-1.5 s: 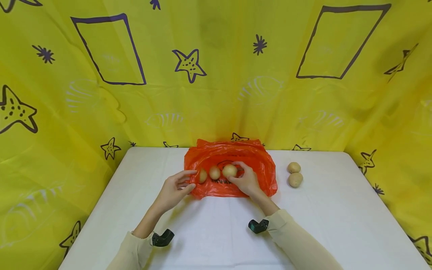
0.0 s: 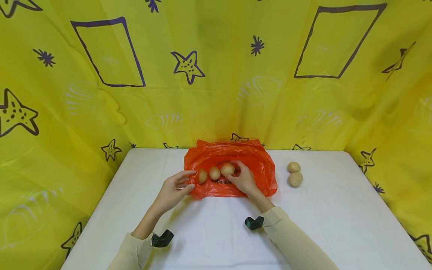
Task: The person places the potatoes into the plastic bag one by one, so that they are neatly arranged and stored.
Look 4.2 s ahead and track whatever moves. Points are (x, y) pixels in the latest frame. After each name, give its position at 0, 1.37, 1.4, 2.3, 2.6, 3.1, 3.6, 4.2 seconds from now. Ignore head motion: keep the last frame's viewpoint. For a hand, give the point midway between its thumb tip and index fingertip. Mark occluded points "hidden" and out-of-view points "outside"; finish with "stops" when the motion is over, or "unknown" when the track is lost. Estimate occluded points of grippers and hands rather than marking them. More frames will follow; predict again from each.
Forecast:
right hand: (231, 169) (229, 173) (228, 173) (244, 168) (254, 165) (279, 165) (293, 168) (300, 170)

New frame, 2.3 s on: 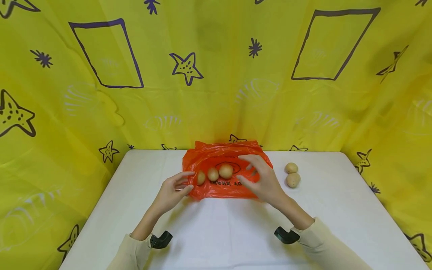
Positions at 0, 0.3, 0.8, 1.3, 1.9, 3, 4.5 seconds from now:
right hand: (242, 169) (252, 166) (277, 165) (291, 168) (298, 170) (297, 180) (296, 180)

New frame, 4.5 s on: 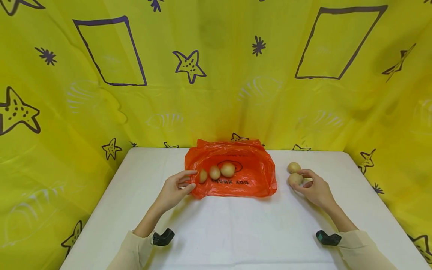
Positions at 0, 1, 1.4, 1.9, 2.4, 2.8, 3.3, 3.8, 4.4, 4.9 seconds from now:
oval tan potato: (295, 180) (300, 176) (297, 173) (286, 169) (268, 170) (251, 174) (232, 178) (220, 183) (216, 185) (214, 185)
right hand: (298, 179) (305, 177) (302, 174) (290, 171) (272, 172) (255, 176) (235, 179) (222, 184) (218, 186) (216, 185)

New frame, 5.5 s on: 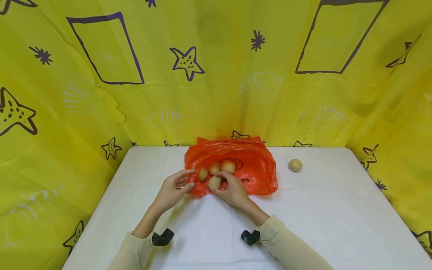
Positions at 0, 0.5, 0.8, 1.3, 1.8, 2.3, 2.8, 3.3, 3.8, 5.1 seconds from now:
right hand: (216, 183) (218, 183) (219, 183) (222, 185) (229, 183) (239, 174) (265, 157) (288, 155) (299, 156) (299, 162)

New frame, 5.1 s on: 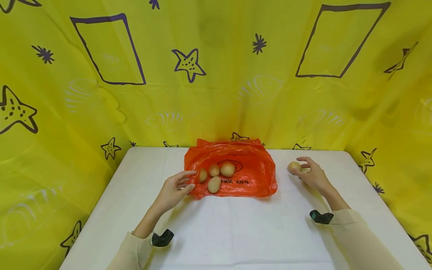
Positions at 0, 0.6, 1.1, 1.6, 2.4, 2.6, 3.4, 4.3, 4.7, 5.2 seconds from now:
small round potato: (294, 168) (294, 167) (294, 168) (294, 167) (294, 168) (294, 167) (299, 167) (296, 161) (292, 160) (279, 162)
right hand: (298, 164) (297, 166) (298, 166) (297, 166) (298, 166) (298, 166) (302, 165) (301, 160) (296, 160) (282, 164)

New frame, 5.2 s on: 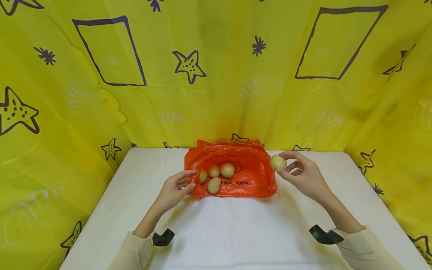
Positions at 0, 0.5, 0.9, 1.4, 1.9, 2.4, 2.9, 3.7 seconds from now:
small round potato: (278, 163) (258, 170) (246, 174) (236, 179) (232, 181) (229, 184) stops
right hand: (282, 165) (262, 173) (249, 177) (239, 180) (234, 182) (231, 184) stops

